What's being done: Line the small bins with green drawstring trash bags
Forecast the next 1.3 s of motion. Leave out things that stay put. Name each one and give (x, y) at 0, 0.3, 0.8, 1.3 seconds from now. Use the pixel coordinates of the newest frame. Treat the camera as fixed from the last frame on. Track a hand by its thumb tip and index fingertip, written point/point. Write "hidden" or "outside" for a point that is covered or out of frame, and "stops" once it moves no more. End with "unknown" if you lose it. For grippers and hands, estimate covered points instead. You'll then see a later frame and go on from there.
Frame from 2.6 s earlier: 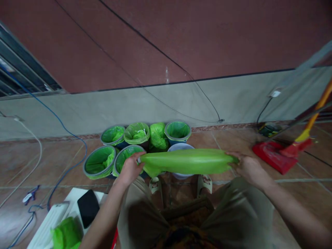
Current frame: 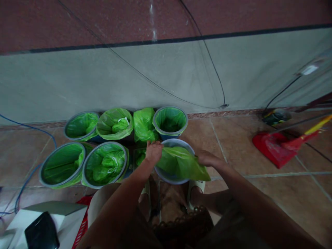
left hand: (159, 149)/(163, 150) (166, 151)/(171, 149) (157, 156)/(160, 160) (156, 148)/(154, 140)
right hand: (196, 161)/(195, 163) (187, 160)/(186, 154) (197, 148)/(200, 153) (196, 153)/(196, 151)

